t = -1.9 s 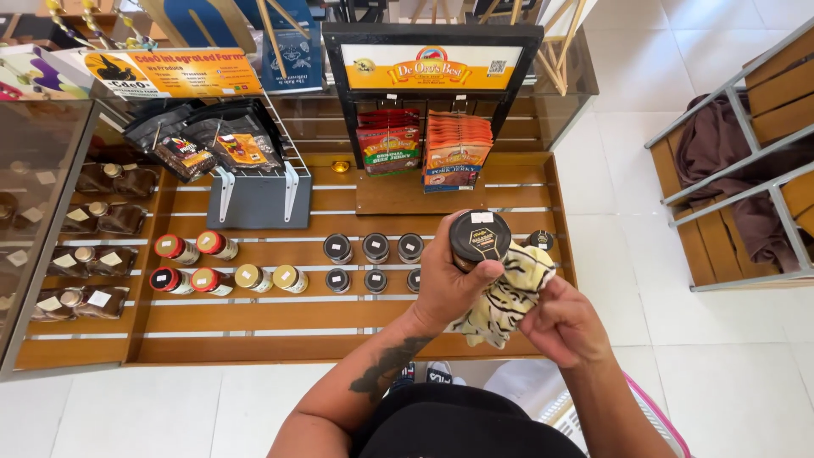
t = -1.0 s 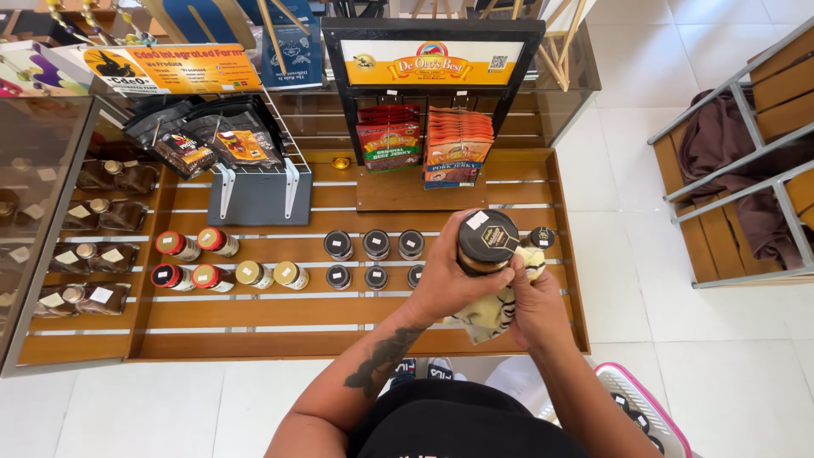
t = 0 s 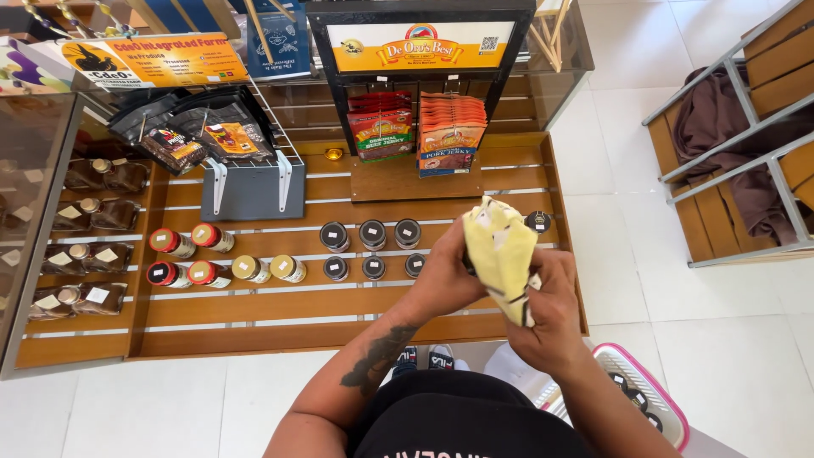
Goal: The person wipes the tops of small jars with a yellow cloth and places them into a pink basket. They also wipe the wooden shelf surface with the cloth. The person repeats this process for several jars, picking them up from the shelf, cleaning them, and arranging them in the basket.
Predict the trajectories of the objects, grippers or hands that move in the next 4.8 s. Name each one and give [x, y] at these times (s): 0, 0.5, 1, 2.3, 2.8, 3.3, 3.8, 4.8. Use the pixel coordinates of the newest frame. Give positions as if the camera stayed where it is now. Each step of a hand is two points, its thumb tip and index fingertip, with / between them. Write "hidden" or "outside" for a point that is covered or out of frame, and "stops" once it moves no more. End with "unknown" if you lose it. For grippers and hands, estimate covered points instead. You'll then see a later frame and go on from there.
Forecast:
yellow cloth with dark stripes: [501, 252] [506, 214] [494, 317] [537, 252] [536, 227] [453, 236] [455, 248] [555, 253]
black-lidded jar with gold hexagon label: [471, 261] [506, 252] [513, 256] [492, 220] [504, 248] [515, 250] [529, 272] [501, 234]
left hand: [506, 280]/[496, 226] [516, 286]/[509, 218] [529, 286]/[517, 222] [480, 236]/[501, 210] [522, 277]/[499, 219] [540, 294]/[499, 207] [543, 309]/[529, 235] [525, 279]/[500, 208]
right hand: [495, 285]/[484, 283] [555, 258]/[507, 250] [534, 258]/[507, 246] [477, 298]/[480, 268] [545, 254]/[541, 231] [552, 250]/[515, 241] [552, 247]/[518, 237] [546, 314]/[541, 245]

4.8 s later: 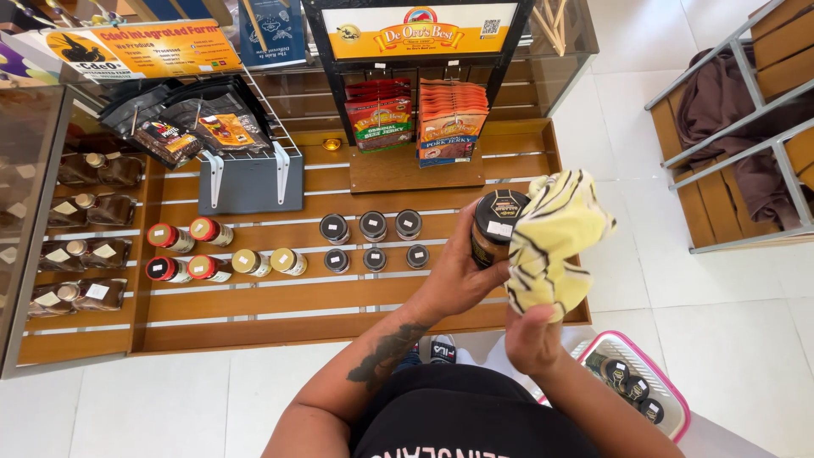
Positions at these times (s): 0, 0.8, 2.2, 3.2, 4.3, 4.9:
yellow cloth with dark stripes: [555, 242] [546, 244] [546, 257] [457, 237] [514, 228] [512, 232]
black-lidded jar with gold hexagon label: [499, 223] [506, 239] [498, 240] [519, 268] [552, 278] [560, 281]
left hand: [524, 269]/[498, 197] [515, 280]/[501, 206] [505, 277]/[505, 211] [531, 303]/[529, 233] [560, 314]/[567, 234] [559, 315]/[578, 245]
right hand: [545, 305]/[540, 233] [537, 260]/[517, 232] [511, 284]/[518, 260] [512, 272]/[539, 245] [554, 265]/[562, 248] [562, 259]/[558, 242]

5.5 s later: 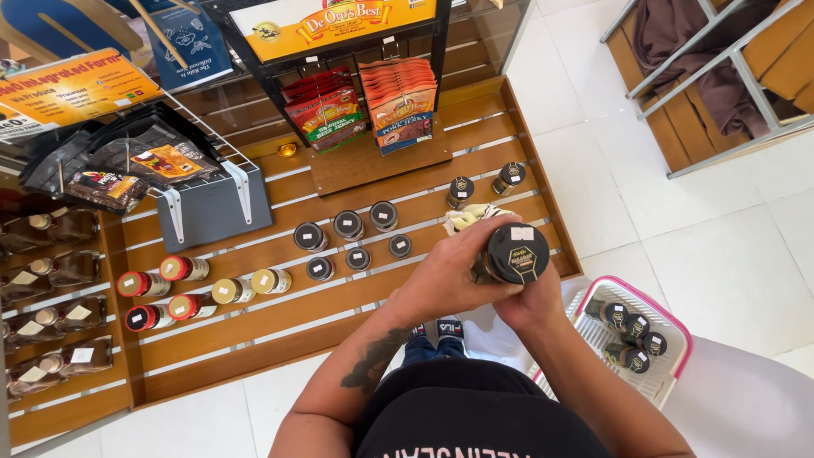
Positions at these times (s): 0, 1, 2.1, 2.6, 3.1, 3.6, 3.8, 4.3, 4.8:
yellow cloth with dark stripes: [471, 218] [507, 219] [494, 229] [490, 221] [481, 209] [476, 207] [483, 203] [477, 238] [514, 267]
black-lidded jar with gold hexagon label: [515, 254] [486, 220] [486, 215] [481, 209] [482, 184] stops
left hand: [519, 290]/[517, 219] [494, 229]/[481, 186] [485, 223]/[479, 188] [461, 212]/[443, 196] [465, 194]/[442, 173] [458, 197]/[435, 176] [458, 198]/[430, 177] [467, 223]/[471, 233] [516, 245]/[515, 271]
right hand: [531, 226]/[513, 210] [497, 219]/[497, 220] [486, 220]/[494, 199] [471, 212]/[488, 193] [468, 188]/[488, 172] [462, 186]/[484, 166] [471, 203]/[494, 184] [480, 236]/[486, 224] [529, 266]/[523, 265]

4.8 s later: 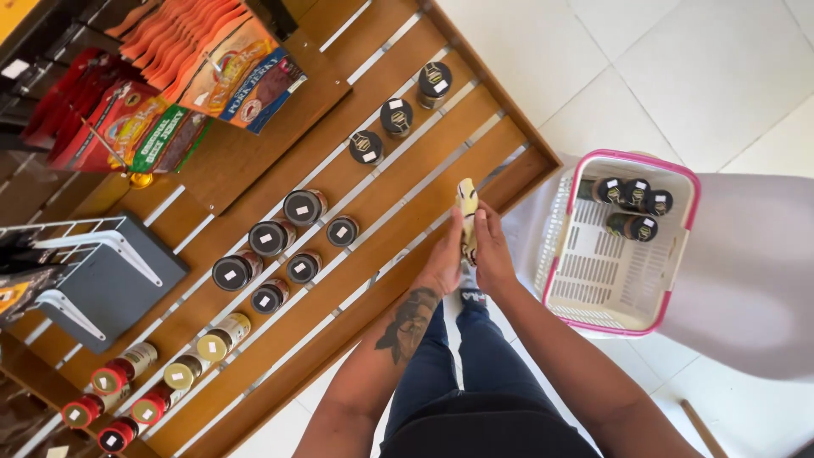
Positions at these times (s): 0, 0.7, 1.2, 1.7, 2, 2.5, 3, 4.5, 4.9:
yellow cloth with dark stripes: [467, 219] [585, 230] [610, 201] [635, 175] [680, 173] [653, 233] [483, 335] [329, 285] [280, 387]
black-lidded jar with gold hexagon label: [607, 191] [607, 191] [607, 191] [602, 186] [651, 204] [773, 299] [608, 444] outside outside
left hand: [456, 206]/[471, 217] [582, 221]/[580, 205] [580, 190]/[576, 153] [611, 203]/[605, 170] [658, 228]/[655, 184] [795, 336]/[793, 254] [632, 443]/[623, 424] outside/[246, 401] outside/[199, 425]
right hand: [485, 209]/[480, 201] [602, 230]/[597, 231] [631, 201]/[625, 203] [622, 189]/[631, 186] [691, 171]/[668, 177] [749, 230]/[705, 242] [601, 297]/[556, 305] [375, 301]/[338, 302] [338, 387]/[277, 376]

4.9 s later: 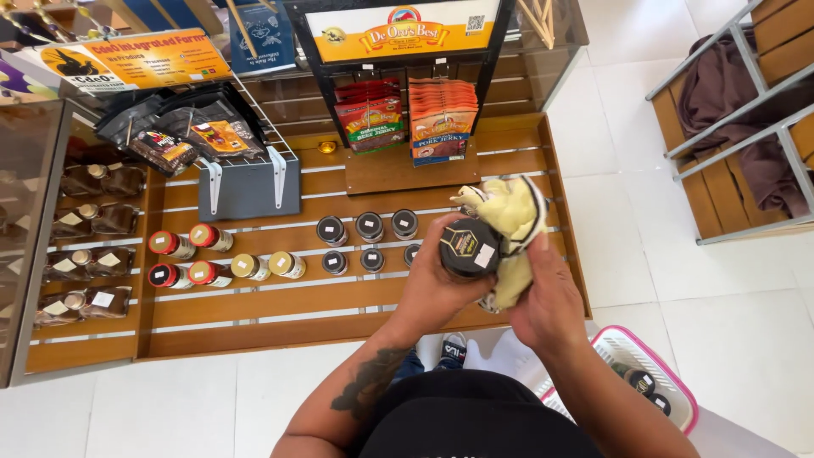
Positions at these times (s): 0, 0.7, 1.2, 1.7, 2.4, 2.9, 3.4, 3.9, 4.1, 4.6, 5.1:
yellow cloth with dark stripes: [511, 226] [476, 220] [466, 217] [464, 225] [462, 224] [479, 223] [476, 314] [511, 225] [507, 219] [481, 220] [492, 220]
black-lidded jar with gold hexagon label: [468, 249] [467, 262] [494, 272] [499, 274] [492, 268] [484, 271] [484, 245] [473, 253] [483, 262] [484, 257] [482, 251]
left hand: [502, 279]/[479, 217] [483, 285]/[472, 228] [501, 296]/[500, 235] [502, 299]/[509, 232] [500, 293]/[503, 233] [490, 296]/[494, 237] [508, 278]/[477, 214] [508, 296]/[482, 219] [512, 298]/[482, 225] [507, 279]/[480, 218] [496, 276]/[473, 218]
right hand: [543, 233]/[511, 223] [503, 214]/[482, 208] [511, 233]/[491, 236] [500, 237]/[487, 238] [502, 238]/[485, 240] [509, 246]/[489, 249] [507, 249]/[486, 254] [538, 259]/[509, 236] [507, 262]/[509, 233] [506, 248]/[483, 245] [514, 247]/[495, 236]

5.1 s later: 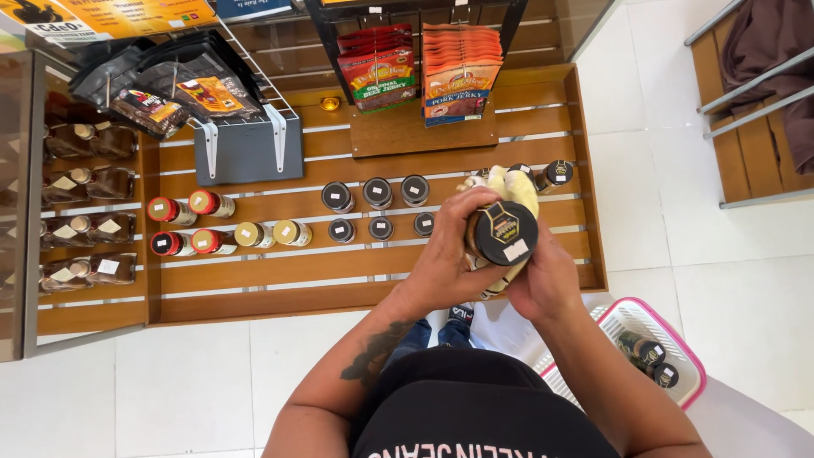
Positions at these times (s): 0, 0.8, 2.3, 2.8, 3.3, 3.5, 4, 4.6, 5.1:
yellow cloth with dark stripes: [511, 191] [513, 249] [491, 238] [493, 239] [553, 290] [591, 324] [650, 368] [622, 362] [664, 379]
black-lidded jar with gold hexagon label: [502, 234] [503, 221] [491, 207] stops
black-lidded jar with gold hexagon label: hidden [645, 365] [645, 365] [645, 365] [645, 365] [645, 365] [645, 365] [606, 351] [633, 371]
left hand: [517, 261]/[493, 195] [505, 239]/[499, 201] [487, 225]/[485, 227] [494, 237]/[497, 231] [546, 290]/[550, 283] [586, 325]/[589, 315] [639, 362]/[637, 351] [588, 356]/[599, 351] [624, 391]/[651, 348]
right hand: [535, 222]/[514, 209] [519, 243]/[520, 233] [496, 234]/[495, 231] [500, 230]/[498, 228] [563, 293]/[559, 290] [596, 329]/[592, 325] [660, 373]/[657, 372] [610, 345]/[625, 366] [654, 374]/[670, 379]

